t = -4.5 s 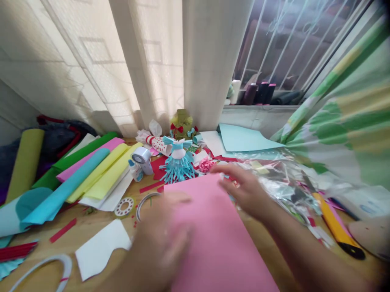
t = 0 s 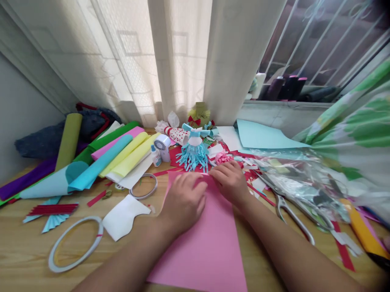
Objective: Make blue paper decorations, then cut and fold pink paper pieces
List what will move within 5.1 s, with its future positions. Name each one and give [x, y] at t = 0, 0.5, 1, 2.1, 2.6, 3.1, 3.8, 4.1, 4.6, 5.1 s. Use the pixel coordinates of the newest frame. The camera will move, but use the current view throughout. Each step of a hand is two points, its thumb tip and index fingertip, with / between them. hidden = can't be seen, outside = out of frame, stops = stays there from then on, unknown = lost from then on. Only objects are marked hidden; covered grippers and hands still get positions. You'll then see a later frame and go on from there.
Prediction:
pink paper sheet: [201, 231] [209, 218] [225, 230] [204, 224] [209, 207] [207, 218] [207, 222] [204, 234] [203, 241] [209, 205]
left hand: [199, 195]/[203, 187] [184, 178]/[186, 167] [191, 184]/[189, 175] [180, 182]/[178, 180] [177, 187]/[180, 191] [178, 192]/[181, 194] [171, 195]/[176, 196] [191, 200]/[198, 193] [202, 222]/[208, 183] [200, 197]/[190, 164]
right hand: [213, 174]/[209, 176] [224, 177]/[219, 179] [219, 182]/[213, 183] [228, 173]/[224, 175] [230, 189]/[227, 191] [233, 232]/[227, 235] [233, 246]/[225, 247] [236, 255]/[227, 255] [241, 258]/[230, 261] [252, 209]/[260, 188]

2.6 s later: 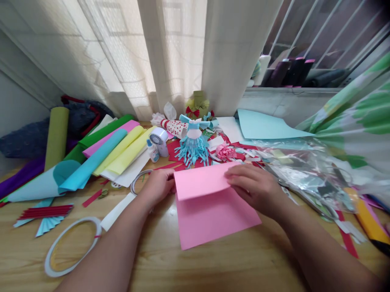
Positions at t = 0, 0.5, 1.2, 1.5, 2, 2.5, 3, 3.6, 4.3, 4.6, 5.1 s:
pink paper sheet: [210, 203] [208, 213] [208, 218] [205, 231] [204, 238] [210, 202] [199, 180] [201, 180] [206, 183] [209, 188] [212, 189]
left hand: [176, 182]/[179, 187] [176, 188]/[180, 189] [169, 191]/[175, 192] [191, 196]/[198, 188] [203, 219]/[208, 177] [201, 194]/[188, 158] [196, 183]/[183, 159] [196, 191]/[188, 185] [198, 186]/[192, 179] [194, 179]/[195, 173] [187, 174]/[183, 181]
right hand: [233, 184]/[229, 185] [235, 227]/[229, 230] [235, 242]/[227, 243] [238, 250]/[229, 251] [244, 253]/[233, 256] [256, 204]/[265, 182] [225, 163]/[220, 171] [243, 179]/[232, 180] [234, 174]/[227, 182] [230, 170]/[233, 183] [231, 167]/[229, 176]

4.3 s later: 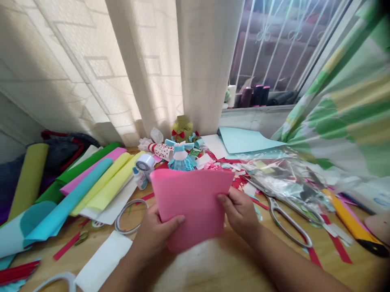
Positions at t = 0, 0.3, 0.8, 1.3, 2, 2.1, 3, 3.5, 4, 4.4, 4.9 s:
pink paper sheet: [194, 207] [197, 212] [200, 213] [193, 215] [204, 264] [206, 265] [220, 273] [206, 277] [199, 280] [203, 283] [196, 282]
large silver scissors: [275, 204] [275, 204] [275, 204] [275, 204] [275, 204] [275, 204] [275, 204] [275, 204] [275, 204] [279, 204] [287, 212]
left hand: [185, 213]/[181, 204] [181, 205]/[183, 197] [175, 200]/[171, 209] [172, 202]/[169, 216] [189, 231]/[174, 253] [189, 232]/[174, 252] [175, 229]/[166, 240] [169, 217]/[170, 218] outside/[213, 233] outside/[222, 243] outside/[207, 244]
right hand: [219, 194]/[215, 203] [216, 190]/[220, 203] [216, 186]/[217, 196] [224, 180]/[224, 173] [188, 225]/[194, 226] [189, 224]/[194, 226] [232, 213]/[240, 221] [240, 229]/[247, 243] [258, 233]/[253, 233] [289, 221]/[280, 209] [297, 227]/[287, 216]

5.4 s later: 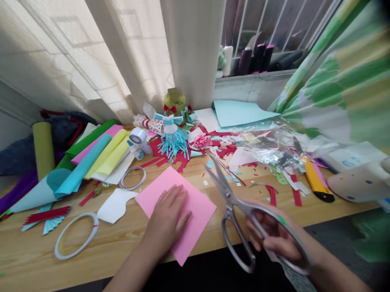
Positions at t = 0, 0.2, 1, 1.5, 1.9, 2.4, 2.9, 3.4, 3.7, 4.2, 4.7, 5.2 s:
pink paper sheet: [177, 213] [172, 204] [176, 212] stops
large silver scissors: [235, 207] [229, 208] [260, 215] [261, 233] [253, 229] [251, 228] [250, 227] [250, 224] [250, 225] [247, 225] stops
left hand: [188, 212]/[187, 192] [207, 225]/[206, 209] [193, 212]/[196, 193] [194, 212]/[194, 190] [194, 213]/[194, 190] unknown
right hand: [267, 244]/[242, 202] [260, 250]/[233, 211] [273, 251]/[254, 212] [280, 251]/[261, 221] [270, 247]/[254, 217] [267, 243]/[250, 217] [269, 242]/[251, 218] [267, 239]/[251, 216] [267, 240]/[251, 215] [263, 240]/[249, 215] [263, 234]/[247, 212] [262, 237]/[248, 216]

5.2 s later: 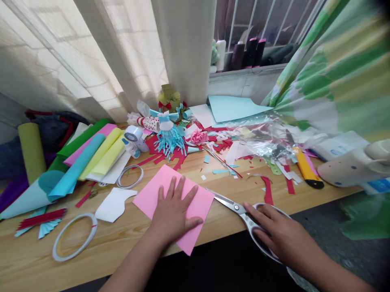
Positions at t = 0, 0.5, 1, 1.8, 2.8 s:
large silver scissors: [244, 213] [243, 214] [242, 210] [248, 167] [247, 164]
yellow utility knife: [307, 169] [307, 169] [307, 169] [307, 169] [301, 159]
right hand: [259, 225]/[245, 206] [258, 228]/[246, 206] [256, 223]/[244, 201] [254, 174]/[251, 162] [304, 172]/[304, 153]

